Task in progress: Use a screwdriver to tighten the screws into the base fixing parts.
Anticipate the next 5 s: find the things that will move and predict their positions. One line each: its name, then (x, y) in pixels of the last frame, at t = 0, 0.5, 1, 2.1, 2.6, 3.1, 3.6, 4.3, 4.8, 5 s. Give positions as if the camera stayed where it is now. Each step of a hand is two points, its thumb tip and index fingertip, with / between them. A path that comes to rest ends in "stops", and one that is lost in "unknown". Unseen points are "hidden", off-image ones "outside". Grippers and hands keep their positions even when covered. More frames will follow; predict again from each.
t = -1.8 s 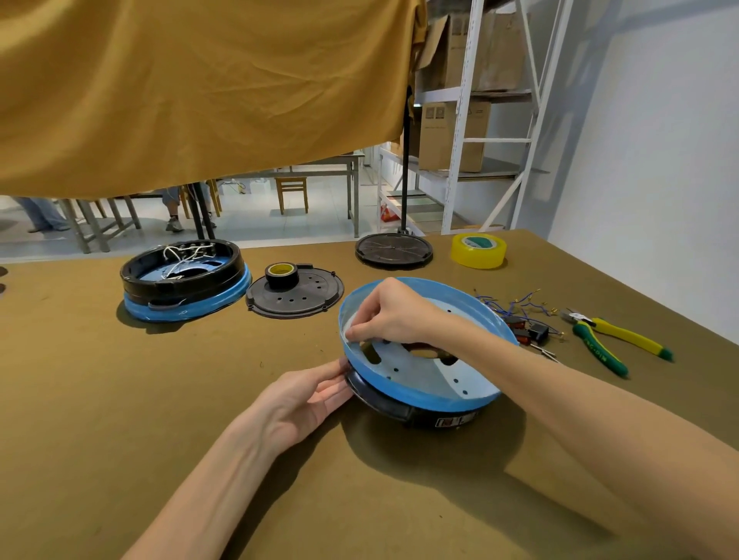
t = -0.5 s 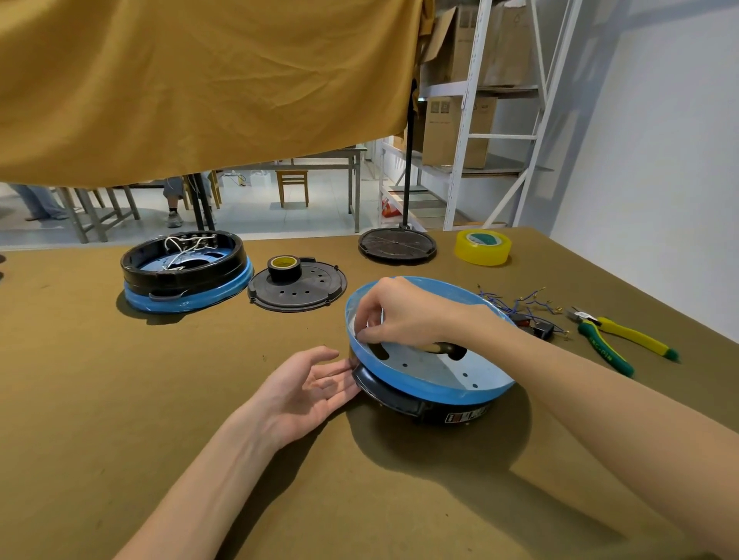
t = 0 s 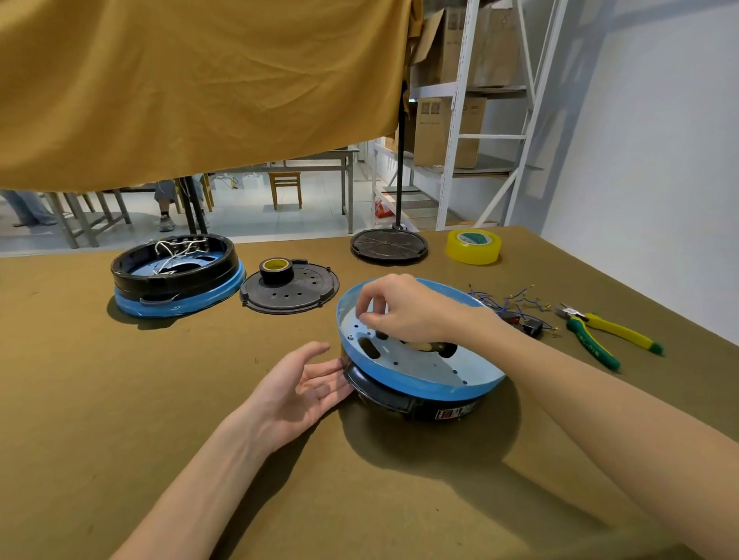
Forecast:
blue and black round base: (420, 348) (415, 342) (403, 333) (406, 344) stops
grey and white screwdriver: hidden (507, 358) (521, 300) (351, 239) (352, 243) (353, 247) (355, 254) stops
left hand: (338, 346)/(346, 365) (355, 330)/(340, 348) (338, 328)/(332, 353) (339, 321)/(339, 350) (337, 322)/(336, 351) (332, 317)/(334, 351) (337, 327)/(332, 353) (335, 319)/(332, 349) stops
right hand: (358, 310)/(357, 315) (511, 323)/(509, 321) (507, 296)/(516, 309) (352, 192)/(361, 214) (351, 191)/(359, 211) (341, 196)/(354, 193) (344, 224)/(358, 217) (338, 220)/(354, 219) (344, 227)/(345, 214) (323, 218)/(354, 224)

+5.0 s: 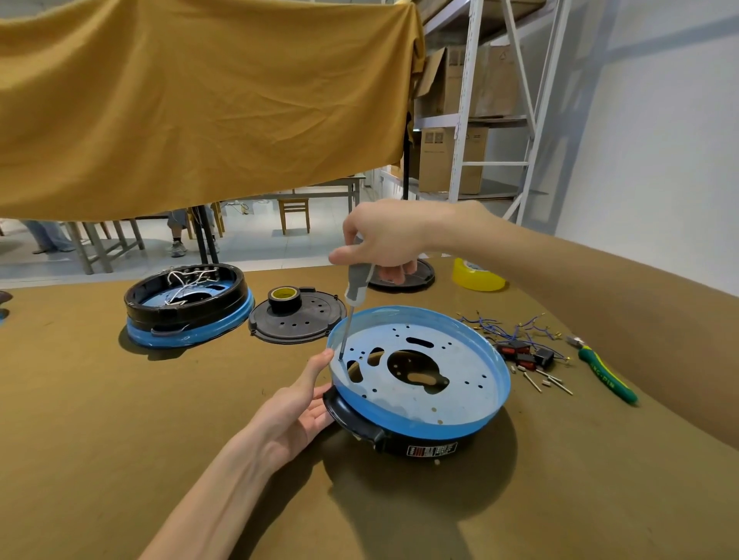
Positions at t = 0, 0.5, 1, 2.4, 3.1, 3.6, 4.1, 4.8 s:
right hand: (330, 253)/(361, 258) (355, 267)/(363, 253) (337, 257)/(366, 254) (356, 269)/(354, 245) (337, 257)/(360, 257) (348, 260)/(360, 255) (353, 270)/(353, 247) (339, 254)/(358, 252)

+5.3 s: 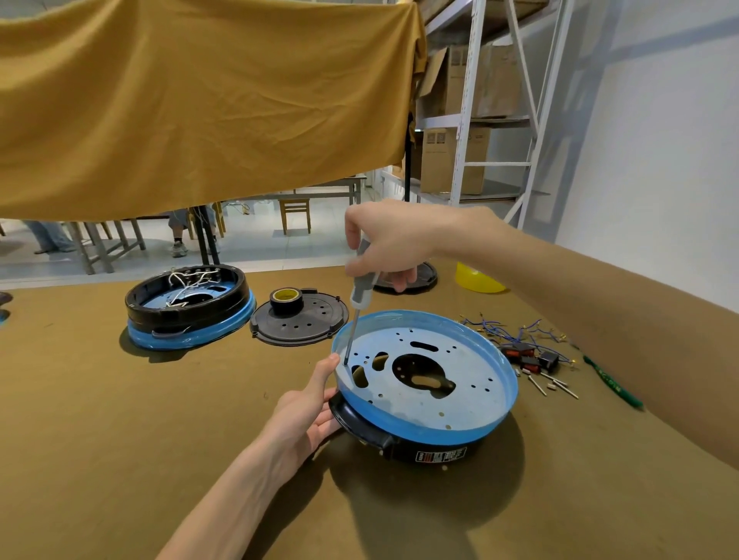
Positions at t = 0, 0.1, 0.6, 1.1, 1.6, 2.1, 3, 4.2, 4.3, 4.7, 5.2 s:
right hand: (348, 264)/(357, 250) (345, 265)/(359, 250) (343, 258)/(357, 243) (361, 266)/(356, 241) (339, 254)/(353, 237) (347, 254)/(358, 242) (348, 267)/(371, 254) (345, 274)/(353, 252) (349, 276)/(350, 258) (362, 285)/(359, 260) (353, 292)/(358, 272)

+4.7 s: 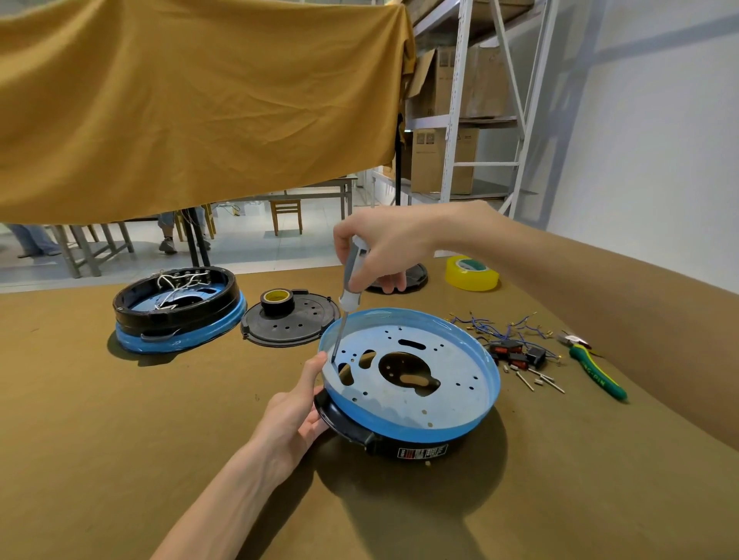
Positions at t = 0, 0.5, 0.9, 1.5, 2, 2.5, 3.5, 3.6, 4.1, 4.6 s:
blue and black round base: (409, 381) (408, 381) (409, 382) (405, 383) (403, 378) (402, 373) (398, 370) (400, 371) (389, 337) (363, 333)
grey and white screwdriver: (350, 296) (349, 297) (356, 298) (543, 353) (557, 382) (553, 375) (540, 420) stops
left hand: (326, 355)/(331, 388) (325, 353)/(334, 386) (326, 353)/(336, 384) (371, 378)/(348, 343) (413, 443)/(395, 410) (416, 434)/(397, 408) (409, 434)/(395, 410) (411, 430)/(397, 410) (389, 374)/(380, 361) (328, 320)/(338, 317)
right hand: (351, 285)/(348, 260) (342, 292)/(347, 272) (347, 283)/(359, 276) (492, 353)/(498, 347) (501, 363)/(507, 378) (527, 374)/(534, 376) (499, 365)/(509, 364) (500, 364)/(508, 362) (470, 347)/(453, 355) (375, 303)/(368, 308)

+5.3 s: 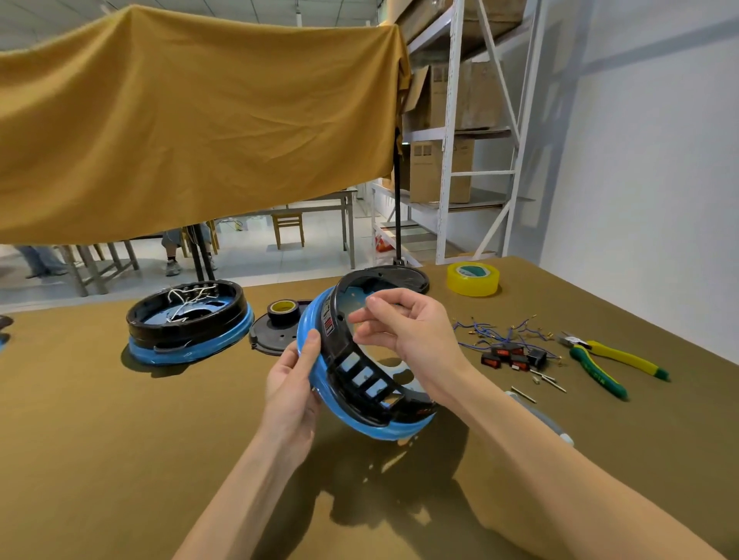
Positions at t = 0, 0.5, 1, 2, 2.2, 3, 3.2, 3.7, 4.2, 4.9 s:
blue and black round base: (369, 356) (393, 352) (396, 352) (394, 343) (410, 363) (405, 367) stops
small metal screw: (523, 394) (523, 394) (523, 394) (523, 394) (523, 394) (523, 394) (523, 394) (523, 394) (473, 394) (385, 395)
left hand: (320, 334)/(332, 335) (340, 342)/(348, 340) (342, 342)/(347, 334) (425, 389)/(418, 359) (425, 404)/(425, 370) (402, 384)/(384, 402) (396, 383)/(381, 403) (375, 375)/(359, 388) (367, 368)/(364, 398) (340, 355)/(327, 361)
right hand: (369, 304)/(364, 304) (371, 319)/(365, 317) (371, 330)/(369, 320) (449, 351)/(427, 406) (448, 357)/(418, 423) (411, 385)/(409, 429) (410, 380)/(400, 422) (519, 352)/(519, 372) (516, 381)/(514, 383) (389, 376)/(386, 373)

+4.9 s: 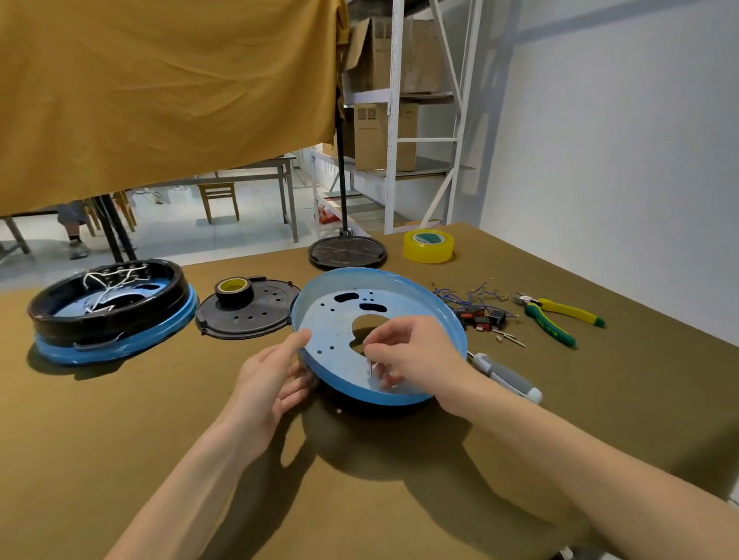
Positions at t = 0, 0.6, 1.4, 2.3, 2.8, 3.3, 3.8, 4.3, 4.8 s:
blue and black round base: (378, 337) (398, 377) (403, 381) (404, 383) (404, 384) (404, 383) (401, 382) (381, 377) (375, 361)
small metal screw: (369, 371) (316, 342) (320, 351) (318, 355) (320, 356) hidden hidden hidden hidden
left hand: (316, 333)/(295, 341) (305, 335)/(303, 360) (309, 339)/(310, 366) (308, 340)/(311, 370) (308, 341)/(306, 373) (308, 340)/(308, 373) (306, 340)/(301, 371) (290, 341)/(293, 373) (286, 342)/(282, 363)
right hand: (368, 350)/(366, 348) (318, 327)/(321, 321) (325, 337)/(321, 336) (320, 348)/(315, 348) (329, 347)/(315, 350) (314, 348)/(312, 350) (308, 349)/(315, 349) (376, 312)/(375, 317) (480, 359)/(488, 358)

